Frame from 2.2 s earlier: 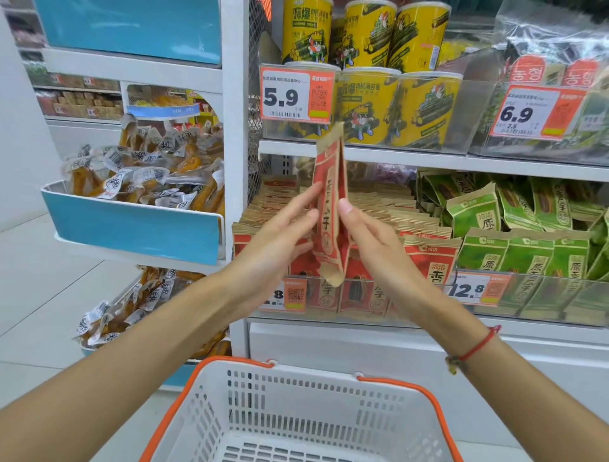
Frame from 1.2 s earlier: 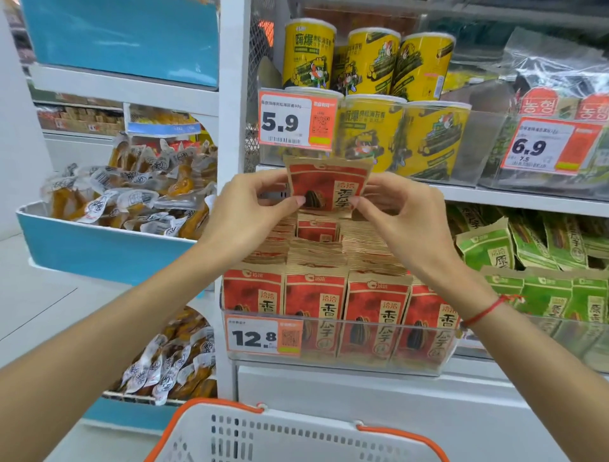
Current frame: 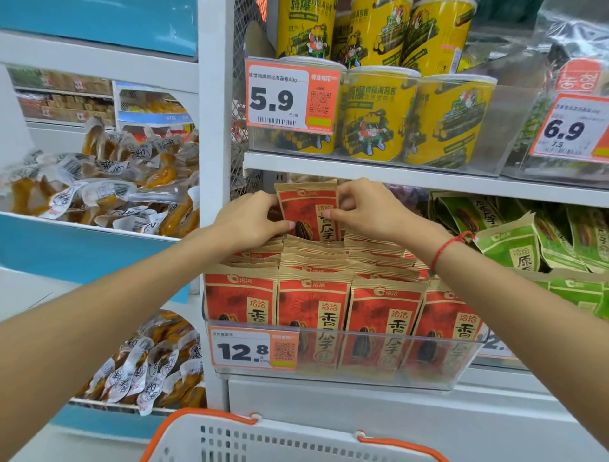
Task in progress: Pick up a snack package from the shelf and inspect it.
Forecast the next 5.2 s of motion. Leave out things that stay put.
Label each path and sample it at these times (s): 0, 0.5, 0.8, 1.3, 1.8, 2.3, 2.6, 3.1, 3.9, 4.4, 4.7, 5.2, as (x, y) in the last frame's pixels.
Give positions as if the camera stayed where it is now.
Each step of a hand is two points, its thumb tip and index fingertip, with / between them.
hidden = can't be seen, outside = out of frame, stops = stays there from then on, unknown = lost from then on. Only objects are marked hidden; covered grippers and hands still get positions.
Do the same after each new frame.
red and tan sunflower seed packet: (310, 215) (318, 218) (316, 214) (319, 224) (319, 232) (315, 231) (314, 230) hidden hidden hidden hidden hidden
red and tan sunflower seed packet: hidden hidden hidden hidden hidden hidden hidden hidden (319, 228) (318, 261) (324, 281) (366, 246)
left hand: (296, 220)/(295, 212) (302, 218)/(295, 207) (299, 211)/(295, 200) (304, 225)/(301, 224) (313, 216)/(313, 216) (306, 234)/(310, 228) (305, 223)/(302, 227) (295, 227)/(287, 236) (282, 222)/(286, 228) (292, 284)/(309, 256) (293, 307)/(308, 276) (280, 257)/(309, 218)
right hand: (317, 213)/(321, 214) (328, 214)/(324, 206) (326, 210)/(323, 207) (330, 222)/(332, 222) (324, 220)/(323, 226) (317, 232)/(321, 239) (322, 222)/(315, 205) (312, 216)/(313, 214) (347, 220)/(338, 210) (337, 270)/(326, 270) (365, 260)/(323, 245) (376, 207)/(372, 195)

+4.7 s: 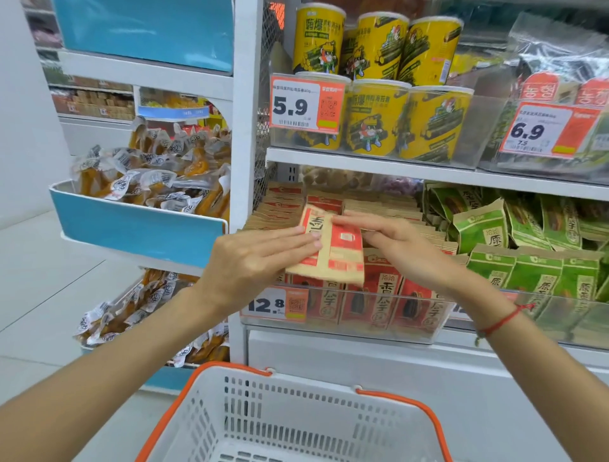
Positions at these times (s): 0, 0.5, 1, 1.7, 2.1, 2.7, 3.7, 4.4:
red and tan sunflower seed packet: (328, 246) (360, 219) (329, 241) (325, 225) (311, 229) (329, 237) (377, 176) (324, 206)
left hand: (305, 264)/(316, 240) (297, 225)/(318, 196) (321, 198)/(311, 224) (311, 173)/(316, 215) (310, 204)/(319, 215) (318, 227)/(324, 199) (308, 215)/(312, 215) (309, 208)/(304, 190)
right hand: (360, 232)/(328, 220) (367, 189)/(366, 182) (363, 193)/(332, 205) (339, 224)/(330, 191) (335, 235)/(318, 206) (344, 215)/(334, 219) (373, 194)/(381, 182) (333, 213)/(327, 208)

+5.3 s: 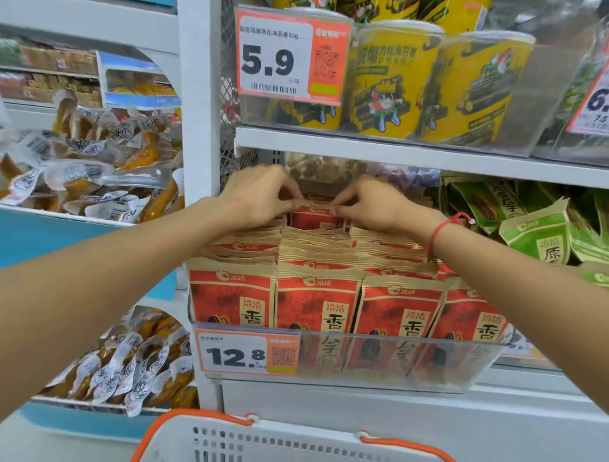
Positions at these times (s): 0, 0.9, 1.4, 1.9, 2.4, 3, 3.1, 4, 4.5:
red and tan sunflower seed packet: hidden hidden hidden (320, 205) (318, 212) (349, 238) (363, 262) (325, 220) (314, 204)

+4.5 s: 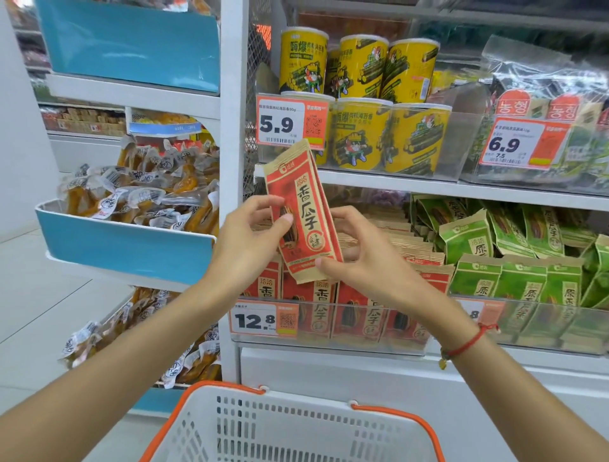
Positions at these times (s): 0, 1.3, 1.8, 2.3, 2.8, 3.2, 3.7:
red and tan sunflower seed packet: (304, 213) (321, 251) (289, 226) (326, 198) (329, 159) (316, 205) (313, 204)
left hand: (292, 205)/(287, 192) (299, 219)/(322, 216) (276, 198)/(293, 201) (307, 212)/(300, 181) (321, 181)/(321, 157) (308, 210)/(304, 195) (298, 208)/(301, 197)
right hand: (313, 257)/(314, 210) (335, 217)/(344, 205) (309, 234)/(307, 215) (326, 246)/(328, 214) (341, 193)/(336, 172) (337, 204)/(340, 201) (331, 201)/(328, 198)

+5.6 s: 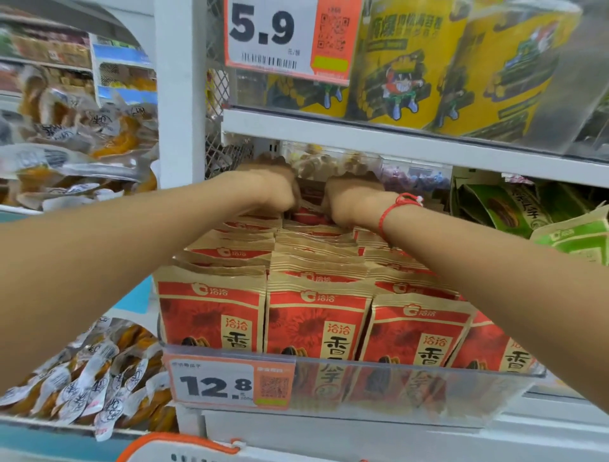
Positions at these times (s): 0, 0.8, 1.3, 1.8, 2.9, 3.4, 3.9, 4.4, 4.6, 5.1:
red and tan sunflower seed packet: hidden hidden hidden hidden (371, 167) (405, 272) (393, 294) (360, 227) (359, 211) (362, 214)
left hand: (298, 198)/(293, 203) (288, 211)/(298, 196) (286, 210)/(297, 195) (288, 208)/(291, 195) (317, 192)/(329, 143) (378, 265)/(406, 236) (375, 279)/(390, 264) (327, 212)/(347, 204) (321, 202)/(346, 195) (330, 209)/(357, 195)
right hand: (330, 213)/(328, 201) (318, 195)/(313, 198) (327, 194)/(329, 189) (325, 199)/(326, 194) (476, 78)/(459, 39) (484, 136)/(459, 158) (456, 186)/(419, 181) (390, 282)/(393, 147) (409, 294)/(405, 155) (448, 251)/(404, 193)

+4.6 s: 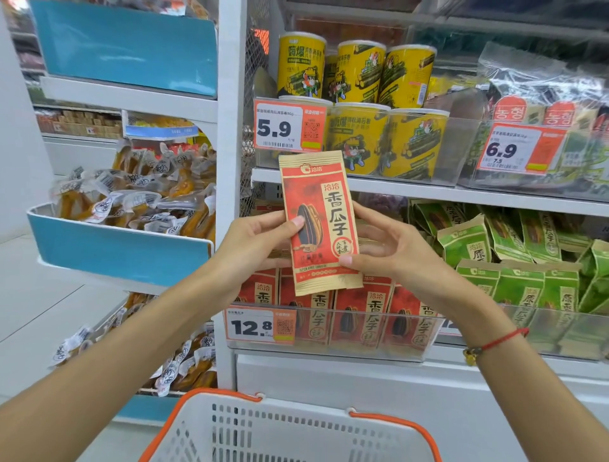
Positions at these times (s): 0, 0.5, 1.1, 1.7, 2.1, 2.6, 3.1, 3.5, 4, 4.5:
red and tan sunflower seed packet: (321, 223) (323, 224) (302, 198) (334, 244) (336, 247) (315, 223) (303, 206) (328, 208) (321, 198) (324, 217)
left hand: (302, 219)/(316, 216) (306, 222)/(320, 216) (304, 181)/(326, 183) (319, 223)/(334, 215) (314, 234)/(333, 225) (291, 211)/(300, 205) (303, 202)/(292, 195) (300, 224)/(301, 177) (301, 206)/(288, 192) (303, 221)/(308, 210)
right hand: (341, 257)/(343, 196) (358, 239)/(349, 213) (304, 234)/(310, 185) (341, 215)/(356, 215) (361, 205)/(362, 223) (330, 224)/(344, 204) (293, 256)/(323, 201) (340, 272)/(333, 224) (335, 210)/(335, 183) (330, 219)/(327, 208)

